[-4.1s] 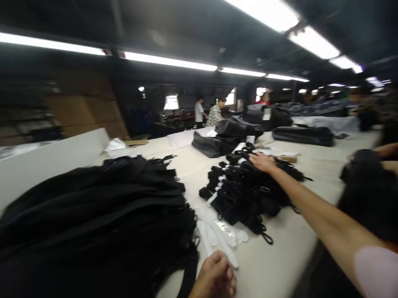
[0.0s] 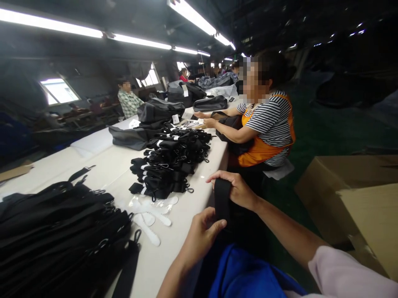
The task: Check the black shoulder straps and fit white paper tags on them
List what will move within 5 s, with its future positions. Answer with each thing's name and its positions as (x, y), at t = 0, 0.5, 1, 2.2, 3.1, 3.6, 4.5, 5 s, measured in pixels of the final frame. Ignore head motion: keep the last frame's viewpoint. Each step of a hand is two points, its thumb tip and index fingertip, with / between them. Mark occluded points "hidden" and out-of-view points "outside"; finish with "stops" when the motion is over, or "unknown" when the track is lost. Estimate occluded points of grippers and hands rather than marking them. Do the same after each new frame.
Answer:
black shoulder strap: (222, 201) (193, 202) (208, 204) (189, 204) (181, 209) (205, 219) (200, 203) (181, 229)
left hand: (227, 219)/(229, 217) (191, 195)/(193, 191) (215, 211)/(218, 198) (187, 181)/(189, 175) (161, 179)/(162, 176) (175, 198)/(172, 193) (203, 211)/(204, 201) (183, 230)/(189, 227)
right hand: (214, 183)/(207, 183) (204, 230)/(198, 235) (207, 205)/(196, 207) (199, 224)/(188, 231) (204, 217)/(195, 240) (214, 232)/(210, 236) (197, 190)/(192, 190) (176, 217)/(175, 214)

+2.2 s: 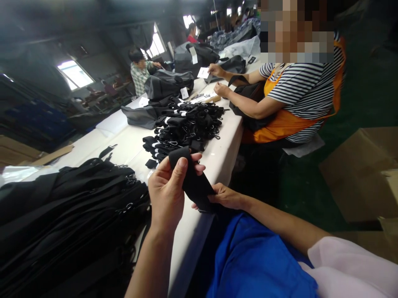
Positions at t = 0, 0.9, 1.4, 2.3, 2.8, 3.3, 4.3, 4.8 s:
black shoulder strap: (194, 180) (187, 184) (210, 194) (207, 179) (190, 201) (192, 202) hidden hidden
white serrated paper tag: hidden hidden hidden hidden hidden hidden (160, 185) (160, 194)
left hand: (188, 158)/(191, 152) (166, 156)/(167, 153) (182, 174)/(180, 170) (210, 186)/(211, 177) (192, 202)/(198, 199) (190, 205)/(202, 205) unknown
right hand: (205, 198)/(195, 203) (211, 192)/(202, 211) (218, 207)/(215, 210) (203, 167)/(199, 167) (184, 191)/(185, 187) (189, 182)/(191, 192) (160, 187)/(163, 184) unknown

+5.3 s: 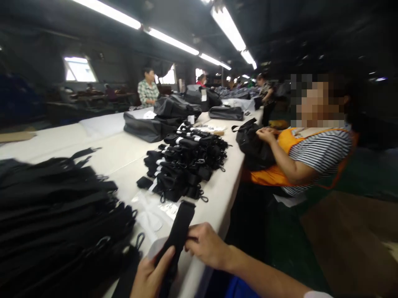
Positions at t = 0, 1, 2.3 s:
black shoulder strap: (176, 242) (179, 264) (189, 233)
white serrated paper tag: (155, 249) (179, 259) (177, 257)
left hand: (180, 244)/(180, 265) (182, 266)/(182, 237) unknown
right hand: (189, 244)/(184, 253) (192, 269)/(187, 272) (168, 253)/(172, 258)

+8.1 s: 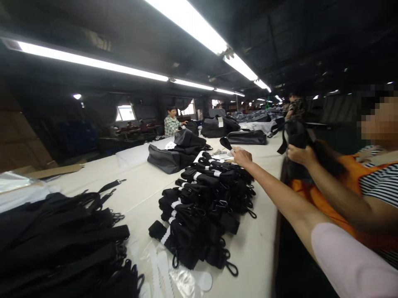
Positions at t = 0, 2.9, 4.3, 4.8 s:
right hand: (232, 149)/(234, 148) outside unknown

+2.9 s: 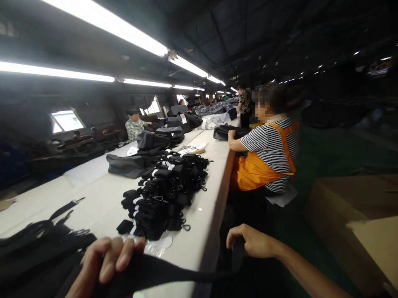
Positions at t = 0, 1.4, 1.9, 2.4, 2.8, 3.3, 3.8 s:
black shoulder strap: (180, 274) (113, 268) outside outside outside outside (145, 294)
left hand: (98, 246)/(87, 273) outside/(39, 259) unknown
right hand: (239, 254)/(227, 248) (172, 261)/(171, 266) unknown

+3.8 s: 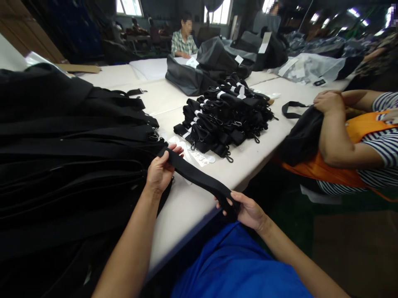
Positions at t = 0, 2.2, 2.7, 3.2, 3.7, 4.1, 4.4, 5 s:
black shoulder strap: (199, 178) (228, 190) (237, 181) (237, 183) (231, 180) (229, 183) (235, 196) (231, 180)
left hand: (168, 150)/(175, 146) (211, 194)/(221, 203) (233, 199)/(223, 169) (239, 205)/(234, 201) (226, 191)/(231, 187) (224, 192)/(227, 190) (223, 204)/(223, 194) (226, 192)/(227, 181)
right hand: (231, 194)/(230, 205) (247, 172)/(245, 168) (251, 164)/(249, 157) (244, 164)/(229, 152) (236, 160)/(227, 153) (238, 173)/(227, 168) (249, 207)/(237, 182) (242, 180)/(240, 173)

